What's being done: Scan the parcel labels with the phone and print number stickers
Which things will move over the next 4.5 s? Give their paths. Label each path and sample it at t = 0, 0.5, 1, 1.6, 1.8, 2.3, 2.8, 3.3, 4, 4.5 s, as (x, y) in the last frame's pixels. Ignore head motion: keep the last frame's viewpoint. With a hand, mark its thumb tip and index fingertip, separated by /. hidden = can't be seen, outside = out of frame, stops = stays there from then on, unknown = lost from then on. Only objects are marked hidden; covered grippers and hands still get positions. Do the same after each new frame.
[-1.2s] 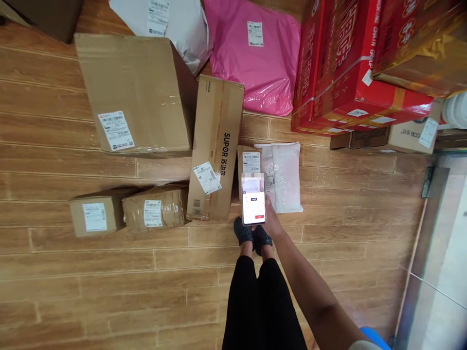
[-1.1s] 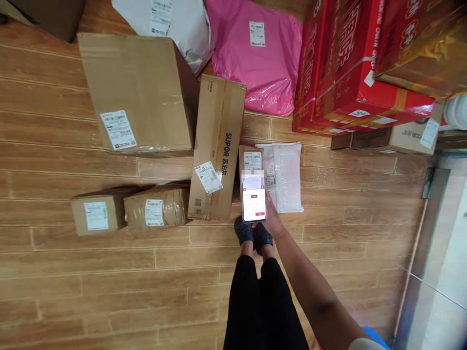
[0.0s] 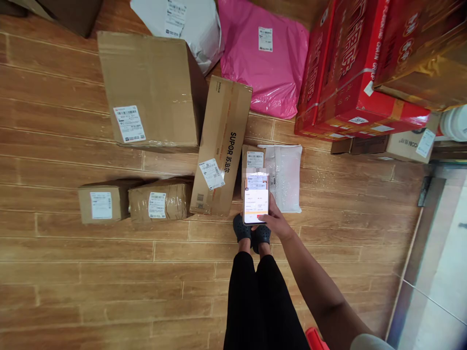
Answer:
smartphone with lit screen: (256, 198) (260, 205) (260, 208) (262, 196) (259, 194) (257, 191) (258, 193) (246, 207) (204, 197) (199, 199)
left hand: (259, 225)/(261, 224) (255, 226)/(261, 224) (254, 227)/(261, 227) (258, 223)/(261, 222) (253, 221)/(256, 219) (250, 218)/(255, 217) (248, 217)/(250, 220) (219, 228)/(215, 225) (186, 224)/(191, 222) (182, 227)/(187, 226)
right hand: (257, 217)/(259, 189) (262, 226)/(266, 192) (259, 236)/(265, 196) (259, 221)/(266, 188) (260, 205)/(263, 185) (256, 211)/(261, 185) (260, 213)/(262, 185) (251, 220)/(250, 197) (207, 203)/(209, 191) (201, 205)/(204, 192)

